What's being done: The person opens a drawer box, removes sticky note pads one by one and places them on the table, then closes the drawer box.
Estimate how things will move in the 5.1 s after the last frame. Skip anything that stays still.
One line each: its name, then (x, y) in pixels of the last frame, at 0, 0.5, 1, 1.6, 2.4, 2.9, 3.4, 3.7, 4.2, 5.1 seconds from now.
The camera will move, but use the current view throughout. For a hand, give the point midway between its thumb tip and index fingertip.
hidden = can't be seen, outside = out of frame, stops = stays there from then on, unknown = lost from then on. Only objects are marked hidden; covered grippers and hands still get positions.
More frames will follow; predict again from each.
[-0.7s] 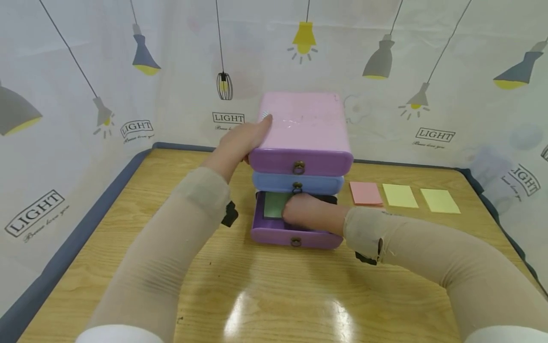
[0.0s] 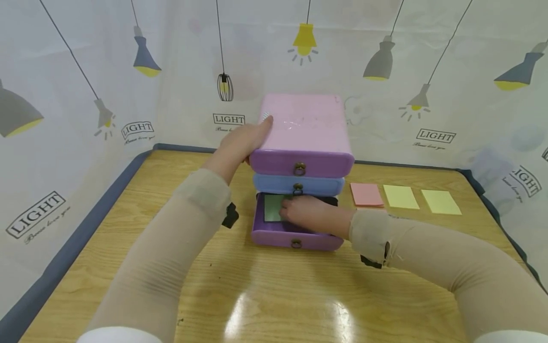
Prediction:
green sticky note pad: (277, 208) (277, 206) (277, 207) (282, 206) (301, 215) (325, 220) (353, 221) (374, 219) (401, 220) (409, 223)
right hand: (291, 211) (284, 214) (289, 211) (295, 208) (314, 210) (339, 216) (367, 218) (385, 217) (407, 219) (407, 231)

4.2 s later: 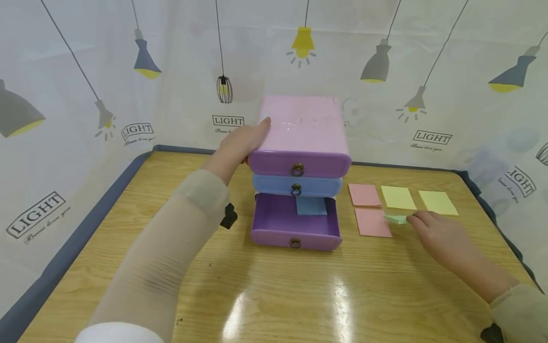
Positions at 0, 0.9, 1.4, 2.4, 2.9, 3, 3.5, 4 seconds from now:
green sticky note pad: (397, 219) (406, 222) (406, 223) (410, 222) stops
right hand: (404, 219) (404, 231) (401, 231) (361, 224) (339, 219) (337, 220) (328, 219) (320, 215)

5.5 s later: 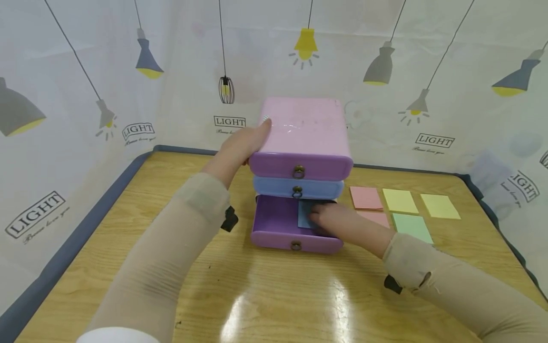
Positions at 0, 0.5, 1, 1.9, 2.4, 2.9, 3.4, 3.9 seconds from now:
blue sticky note pad: (311, 213) (311, 212) (310, 211) (312, 217) (329, 212) (355, 211) (373, 223) (399, 231)
right hand: (315, 221) (311, 218) (311, 215) (321, 215) (339, 209) (364, 210) (379, 223) (403, 230)

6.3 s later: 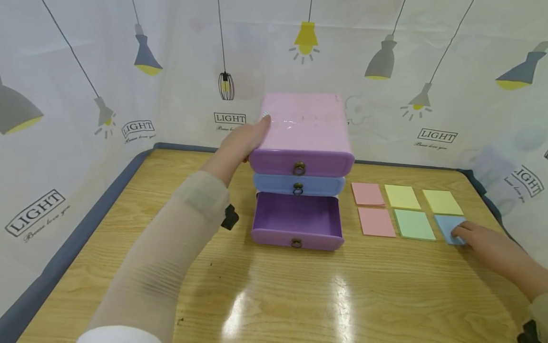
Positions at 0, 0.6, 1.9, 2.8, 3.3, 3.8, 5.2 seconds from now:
left hand: (265, 132) (265, 132) (266, 132) (265, 125) (270, 119) (271, 130) (275, 167)
right hand: (448, 239) (445, 239) (371, 225) (343, 234) stops

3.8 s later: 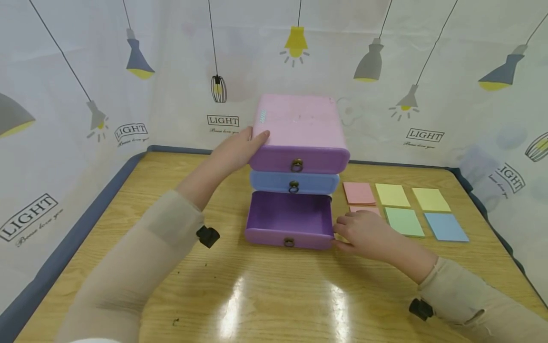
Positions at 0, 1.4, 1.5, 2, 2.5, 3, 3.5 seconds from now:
purple drawer with ring pull: (290, 225) (291, 220) (290, 218) (290, 212) (291, 204) stops
left hand: (263, 131) (268, 168) stops
right hand: (334, 234) (335, 232) (334, 230) (333, 221) (332, 210) (333, 206) (334, 204)

